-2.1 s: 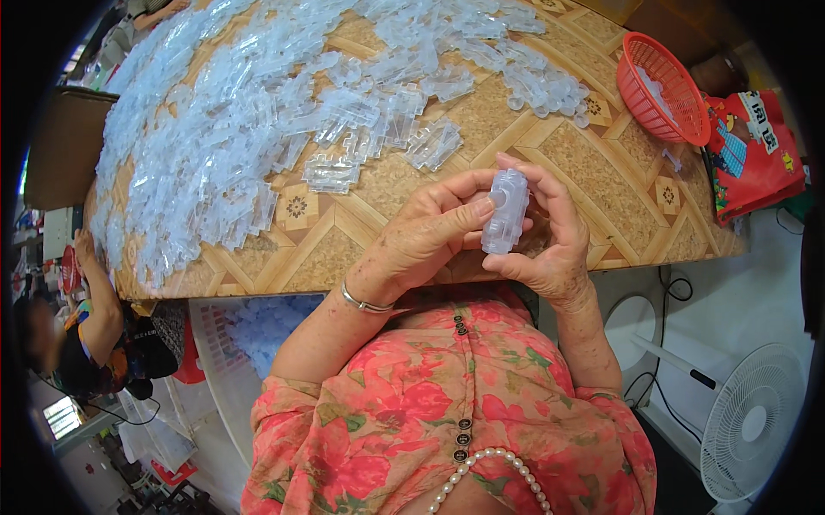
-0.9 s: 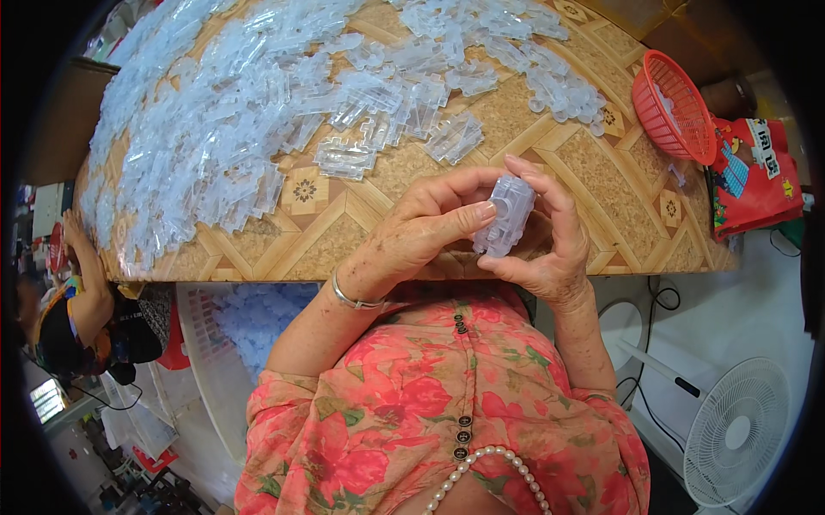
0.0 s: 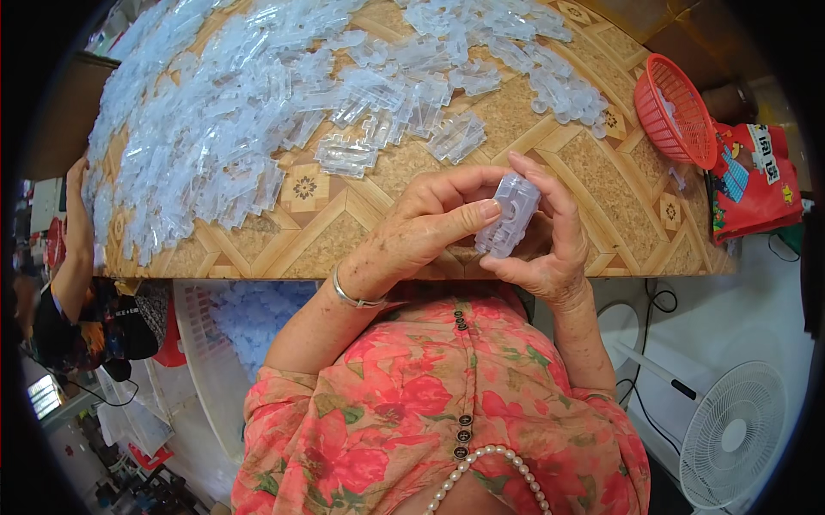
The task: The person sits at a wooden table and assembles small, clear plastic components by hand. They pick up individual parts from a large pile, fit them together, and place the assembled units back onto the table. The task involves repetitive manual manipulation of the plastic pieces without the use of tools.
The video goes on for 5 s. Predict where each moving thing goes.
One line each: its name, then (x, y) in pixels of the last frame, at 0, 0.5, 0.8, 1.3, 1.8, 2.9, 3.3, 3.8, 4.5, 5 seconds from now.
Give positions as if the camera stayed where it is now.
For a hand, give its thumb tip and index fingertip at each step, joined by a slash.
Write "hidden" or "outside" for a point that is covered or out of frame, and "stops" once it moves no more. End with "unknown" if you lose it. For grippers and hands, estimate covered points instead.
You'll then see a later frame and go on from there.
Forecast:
clear plastic casing with round hole: (508, 216) (506, 215) (504, 213) (501, 214) (503, 207) (524, 199) (517, 208) (512, 205) (512, 209) (524, 209)
left hand: (499, 207)/(523, 181) (500, 208)/(522, 179) (498, 210)/(520, 178) (497, 204)/(519, 182) (498, 192)/(519, 175) (522, 214)/(532, 185) (499, 193)/(520, 176) (501, 193)/(517, 158) (502, 204)/(521, 166) (504, 224)/(528, 169)
right hand: (476, 261)/(530, 168) (475, 260)/(524, 166) (475, 261)/(520, 167) (469, 262)/(522, 164) (471, 256)/(521, 157) (484, 228)/(549, 159) (475, 244)/(535, 159) (473, 246)/(531, 156) (471, 245)/(531, 160) (475, 246)/(543, 162)

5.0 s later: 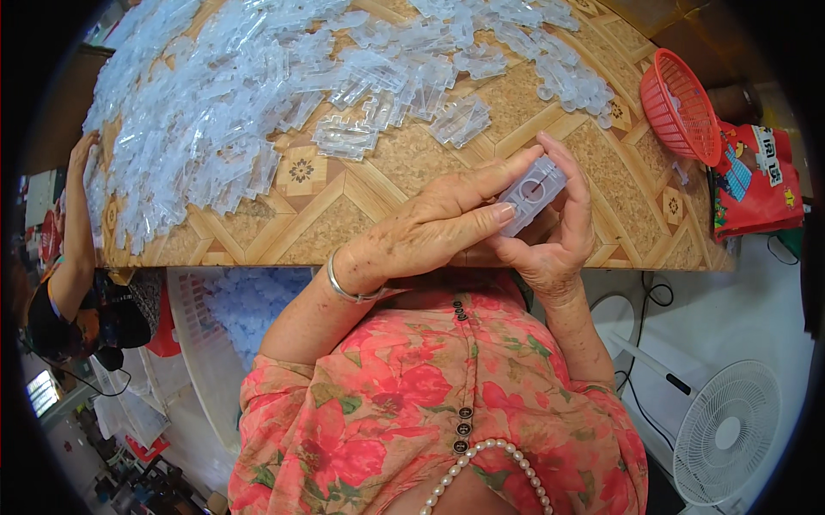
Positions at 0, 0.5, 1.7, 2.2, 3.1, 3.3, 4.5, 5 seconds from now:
clear plastic casing with round hole: (530, 196) (529, 200) (521, 188) (504, 178) (500, 177) (500, 177) (505, 184) (502, 178)
left hand: (510, 211)/(535, 155) (506, 220)/(530, 164) (508, 213)/(518, 169) (488, 196)/(501, 161) (483, 198)/(496, 156) (484, 199)/(495, 155) (492, 203)/(499, 163) (489, 191)/(493, 150)
right hand: (478, 233)/(549, 149) (477, 237)/(551, 149) (531, 200)/(534, 168) (551, 176)/(556, 147) (604, 169)/(606, 154) (600, 170)/(599, 153) (521, 191)/(526, 173) (563, 168)/(559, 144)

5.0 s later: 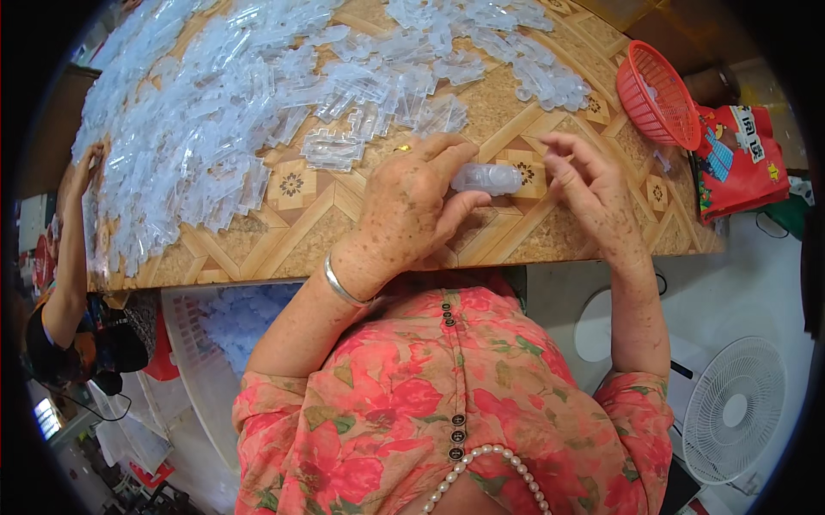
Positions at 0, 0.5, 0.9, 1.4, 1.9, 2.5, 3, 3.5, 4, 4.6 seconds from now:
clear plastic half-shell: hidden hidden hidden hidden hidden hidden hidden (470, 113) (477, 142) (484, 164)
left hand: (475, 193)/(476, 153) (492, 178)/(487, 166) (505, 192)/(493, 185) (503, 183)/(493, 177) (246, 321)/(233, 295) (302, 19)/(298, 4) (326, 13)/outside (448, 72)/(479, 104) (490, 153)/(493, 128) (486, 182)/(486, 138)
right hand: (544, 165)/(539, 143) (507, 168)/(498, 174) (501, 176)/(500, 182) (503, 168)/(499, 176) (506, 175)/(493, 176) (510, 186)/(498, 178) (510, 190)/(496, 180) (513, 179)/(498, 166) (534, 158)/(527, 141) (447, 10)/outside

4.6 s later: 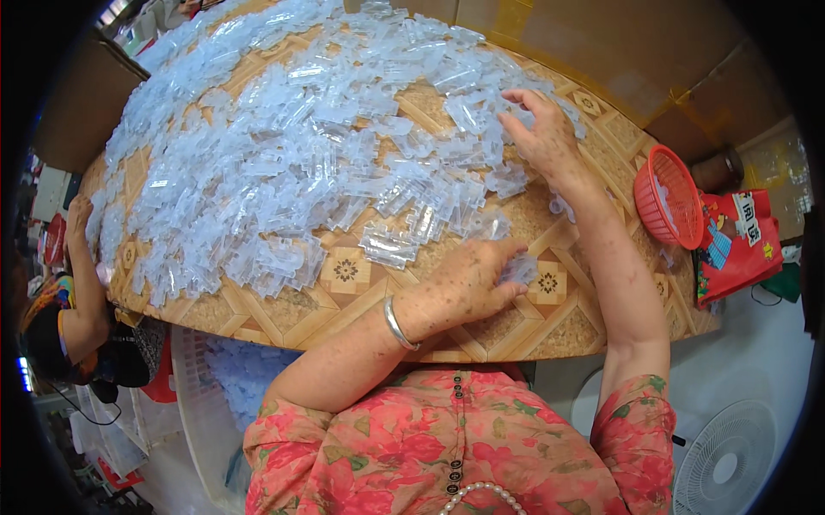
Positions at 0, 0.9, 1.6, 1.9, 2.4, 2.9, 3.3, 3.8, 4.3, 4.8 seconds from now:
clear plastic half-shell: (520, 117) (502, 122) (581, 281) (570, 283) (541, 285) (563, 277) (559, 278) (545, 299) (530, 304) (530, 304)
right hand: (500, 116)/(505, 97) (524, 103)/(473, 100) (609, 275)/(581, 247) (583, 290)/(566, 258) (538, 316)/(549, 262) (583, 283)/(571, 256) (567, 290)/(570, 256) (562, 315)/(557, 283) (535, 218)/(533, 196) (412, 87)/(400, 72)

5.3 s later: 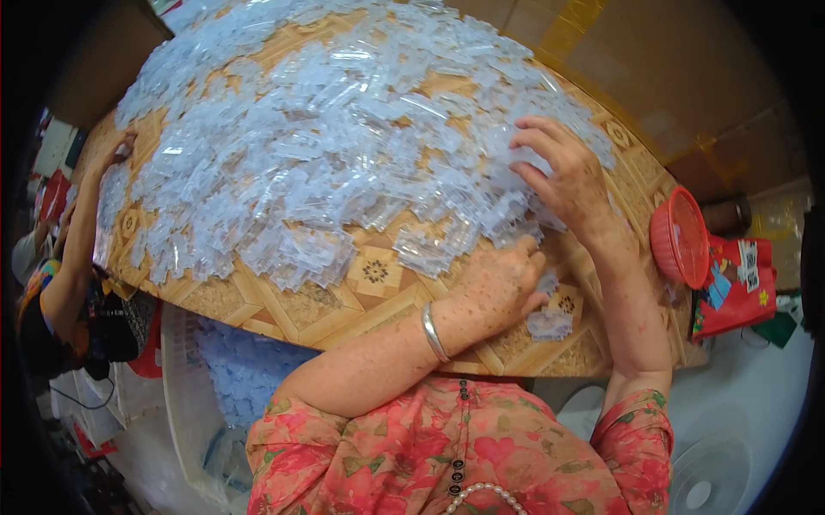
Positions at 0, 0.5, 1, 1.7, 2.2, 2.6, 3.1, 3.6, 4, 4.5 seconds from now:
clear plastic half-shell: (545, 283) (542, 282) (539, 283) (541, 289) (514, 301) stops
clear plastic half-shell: (526, 160) (597, 309) (592, 307) (577, 277) (551, 252) stops
left hand: (542, 300)/(537, 268) (534, 291)/(532, 260) (533, 301)/(534, 257) (531, 299)/(536, 268) (540, 271)/(518, 247) (531, 259)/(512, 238) (531, 260)/(514, 241) (526, 255)/(511, 233) (526, 260)/(511, 236) (526, 261)/(517, 239)
right hand: (526, 168)/(525, 150) (599, 323)/(607, 300) (584, 322)/(608, 290) (575, 294)/(592, 271) (575, 231)/(566, 210) (511, 114)/(510, 110) (501, 116)/(503, 107) (606, 195)/(610, 188) (520, 152)/(519, 141) (410, 118)/(409, 94)

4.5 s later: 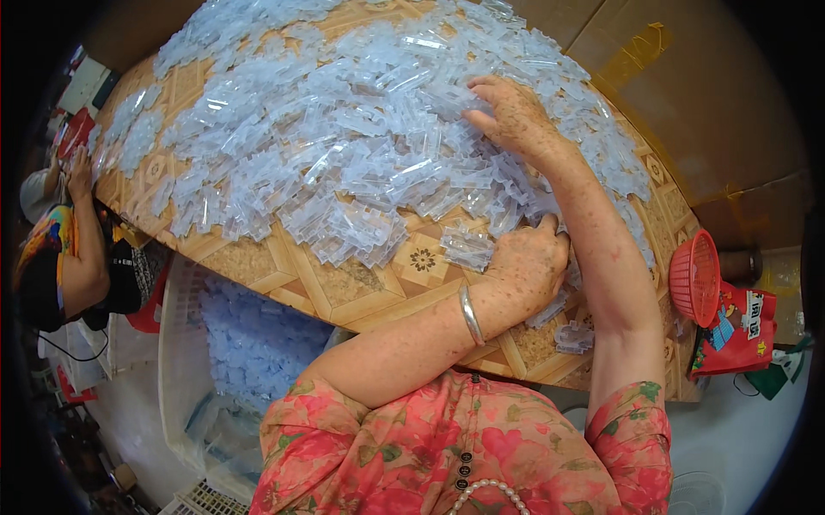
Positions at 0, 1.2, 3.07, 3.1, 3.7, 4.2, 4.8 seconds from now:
clear plastic half-shell: (548, 309) (548, 309) (557, 301) (555, 301) (579, 280) (590, 281) (591, 281)
clear plastic half-shell: (459, 100) (588, 272) (604, 314) (600, 317) (619, 304) (617, 297) (626, 292)
left hand: (557, 272)/(552, 249) (583, 276)/(590, 242) (546, 300)/(568, 268) (543, 303)/(567, 269) (571, 272)/(571, 251) (586, 242)/(597, 258) (585, 247)/(595, 248)
right hand: (468, 115)/(469, 92) (577, 302)/(602, 234) (606, 336)/(610, 280) (602, 338)/(607, 282) (645, 320)/(610, 269) (640, 316)/(616, 262) (656, 306)/(618, 264)

